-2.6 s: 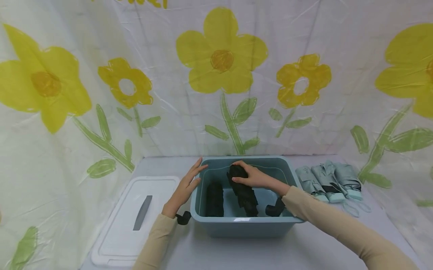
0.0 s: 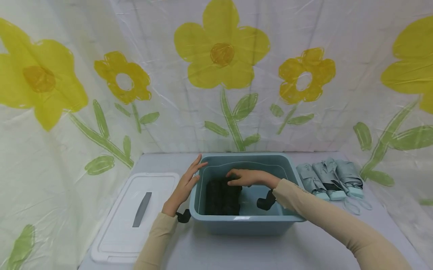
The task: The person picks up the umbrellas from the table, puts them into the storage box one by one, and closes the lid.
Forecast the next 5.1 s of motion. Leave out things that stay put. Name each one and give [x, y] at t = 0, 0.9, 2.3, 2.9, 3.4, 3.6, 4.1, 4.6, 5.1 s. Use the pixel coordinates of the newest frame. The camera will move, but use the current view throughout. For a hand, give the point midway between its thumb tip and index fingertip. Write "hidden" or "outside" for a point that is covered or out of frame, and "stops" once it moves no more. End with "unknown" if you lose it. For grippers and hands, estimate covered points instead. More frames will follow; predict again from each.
right hand: [225, 180] [233, 172] [264, 162] [280, 159] [290, 159] [292, 161] [298, 164] [297, 171] [298, 175]

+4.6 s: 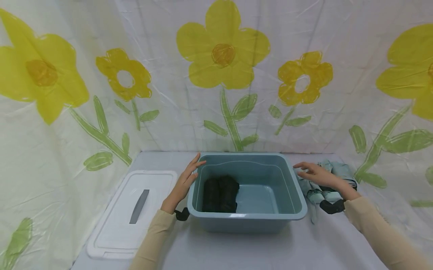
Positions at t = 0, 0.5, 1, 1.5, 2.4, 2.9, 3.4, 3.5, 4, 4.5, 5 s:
light blue folded umbrella: [309, 185] [309, 185] [309, 185] [309, 185] [306, 182] [305, 179] [303, 172] [303, 171] [306, 166] [306, 161] [304, 159]
right hand: [293, 171] [295, 175] [296, 177] [296, 181] [293, 178] [293, 170] [293, 166] [293, 165] [296, 160] [297, 154] [296, 151]

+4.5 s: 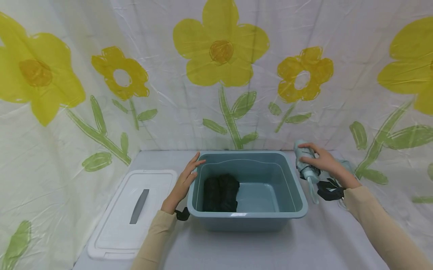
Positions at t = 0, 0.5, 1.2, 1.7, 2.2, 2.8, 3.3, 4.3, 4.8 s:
light blue folded umbrella: [306, 161] [305, 158] [299, 158] [294, 158] [284, 163] [277, 166] [271, 171] [258, 180] [251, 186]
right hand: [297, 152] [296, 149] [290, 148] [285, 149] [274, 153] [267, 158] [262, 163] [249, 171] [243, 177]

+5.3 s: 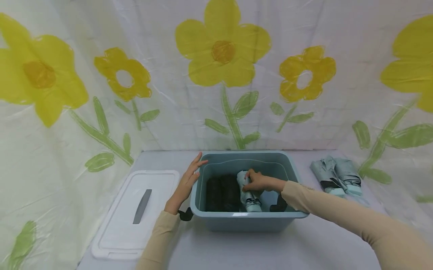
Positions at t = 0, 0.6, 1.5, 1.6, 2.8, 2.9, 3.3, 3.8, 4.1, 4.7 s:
right hand: [241, 184] [243, 186] [237, 170] [238, 167] [270, 152] [273, 152] [282, 152] [294, 151] [301, 152] [312, 159]

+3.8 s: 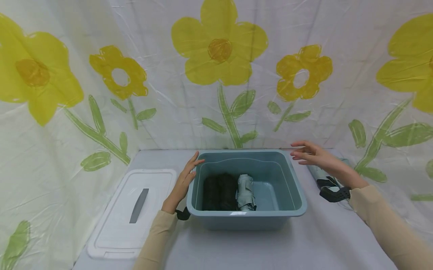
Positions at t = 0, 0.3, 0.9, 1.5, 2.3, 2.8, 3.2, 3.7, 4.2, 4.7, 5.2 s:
light blue umbrella with black band: [323, 176] [323, 176] [323, 176] [323, 176] [323, 176] [323, 176] [323, 176] [326, 177] [323, 176] [316, 174] [311, 170]
right hand: [290, 150] [298, 151] [309, 158] [316, 167] [314, 173] [313, 173] [313, 173] [311, 174] [310, 172] [306, 164] [304, 159]

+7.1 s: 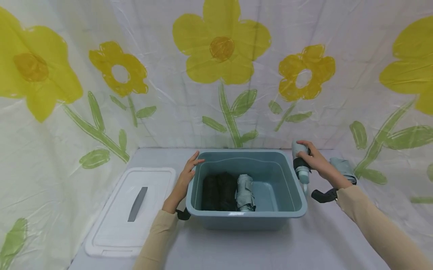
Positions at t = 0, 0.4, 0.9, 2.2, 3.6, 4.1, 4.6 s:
light blue umbrella with black band: [301, 161] [302, 158] [297, 156] [279, 165] [270, 176] [266, 181] [264, 186]
right hand: [296, 146] [297, 143] [292, 140] [270, 150] [261, 163] [256, 168] [254, 174]

